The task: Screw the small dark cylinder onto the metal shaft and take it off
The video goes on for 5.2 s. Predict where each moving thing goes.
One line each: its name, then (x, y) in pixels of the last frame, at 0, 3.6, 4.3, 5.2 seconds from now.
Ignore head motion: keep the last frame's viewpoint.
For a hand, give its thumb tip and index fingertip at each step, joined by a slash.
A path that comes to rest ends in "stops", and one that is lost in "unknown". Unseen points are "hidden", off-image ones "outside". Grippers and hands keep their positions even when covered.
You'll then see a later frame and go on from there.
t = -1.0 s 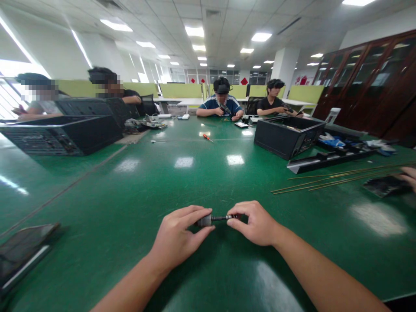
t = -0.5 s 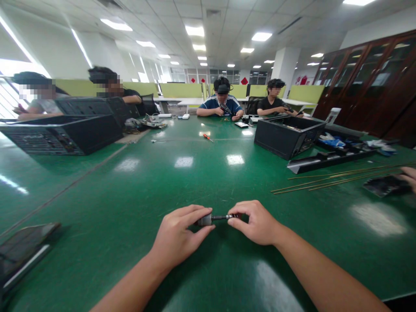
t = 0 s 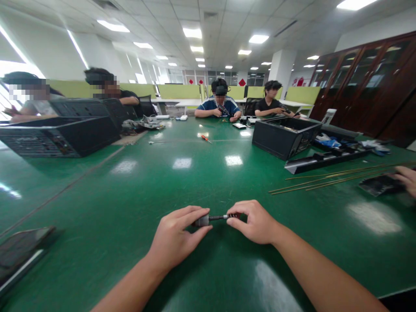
metal shaft with round gray head: (205, 220) (153, 228) (207, 225) (210, 227)
small dark cylinder: (235, 216) hidden (233, 223) (230, 225)
left hand: (209, 226)/(210, 213) (163, 236)/(159, 225) (207, 231)/(214, 220) (211, 231)/(218, 220)
right hand: (228, 222)/(226, 221) (219, 245)/(212, 230) (219, 239)/(216, 219) (218, 231)/(215, 230)

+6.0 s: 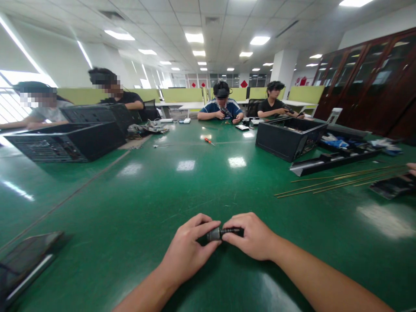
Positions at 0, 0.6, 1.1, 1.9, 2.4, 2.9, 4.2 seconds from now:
metal shaft with round gray head: (216, 234) (215, 234) (214, 234) (214, 232) (212, 232) (212, 230) (209, 228)
left hand: (217, 238)/(223, 228) (217, 239)/(222, 227) (215, 239)/(222, 228) (214, 237)/(220, 225) (213, 236)/(219, 224) (212, 236)/(218, 223) (209, 233)/(215, 220)
right hand: (224, 237)/(221, 237) (225, 237)/(223, 237) (225, 237)/(223, 237) (226, 236)/(224, 236) (227, 235)/(225, 235) (228, 234)/(225, 234) (230, 229)/(228, 229)

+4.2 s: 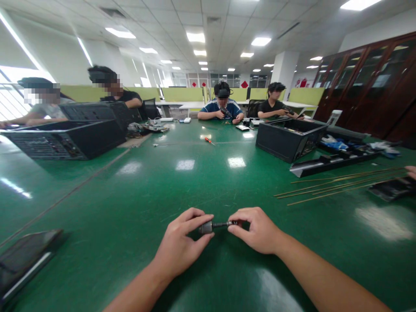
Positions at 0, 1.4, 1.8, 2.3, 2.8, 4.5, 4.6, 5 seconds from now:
metal shaft with round gray head: (209, 227) (205, 218) (173, 199) (141, 221) (73, 269) hidden (119, 239) (219, 229)
small dark cylinder: (239, 223) (239, 219) (242, 214) (240, 218) (239, 222) (241, 228) stops
left hand: (209, 231)/(215, 219) (208, 227)/(209, 213) (182, 203)/(178, 198) unknown
right hand: (230, 228)/(228, 228) (234, 225)/(231, 225) (236, 219)/(233, 219) (234, 224)/(230, 223) (231, 228)/(228, 229) (226, 241)/(222, 233) (226, 240)/(220, 228) (228, 244)/(225, 216)

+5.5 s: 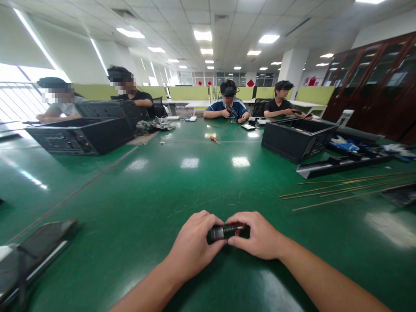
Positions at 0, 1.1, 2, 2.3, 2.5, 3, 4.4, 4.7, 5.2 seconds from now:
right hand: (231, 243)/(226, 232) (230, 237)/(228, 238) (231, 237)/(229, 237) (231, 237)/(229, 237) (231, 237)/(229, 237) (232, 237)/(230, 237) (234, 234)/(231, 234) stops

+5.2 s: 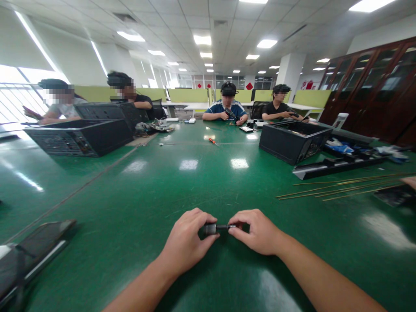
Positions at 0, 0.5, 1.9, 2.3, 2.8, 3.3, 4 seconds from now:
metal shaft with round gray head: (213, 229) (212, 228) (211, 226) (210, 224) (210, 224) (194, 208) (132, 208)
left hand: (213, 234)/(214, 225) (212, 232)/(214, 224) (211, 229)/(213, 222) (211, 230)/(212, 221) (211, 229)/(212, 220) (200, 213)/(199, 204) (144, 211)/(137, 204)

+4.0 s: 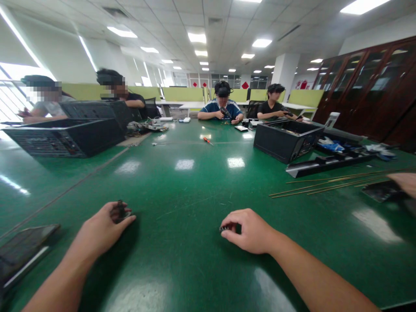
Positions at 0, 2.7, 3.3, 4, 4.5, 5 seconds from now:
metal shaft with round gray head: (121, 211) hidden (210, 232) (211, 237) (210, 234) (209, 232)
small dark cylinder: (229, 228) (232, 239) (232, 229) stops
right hand: (224, 235)/(221, 232) (216, 257)/(209, 238) (219, 241)/(217, 229) (219, 239)/(217, 238) stops

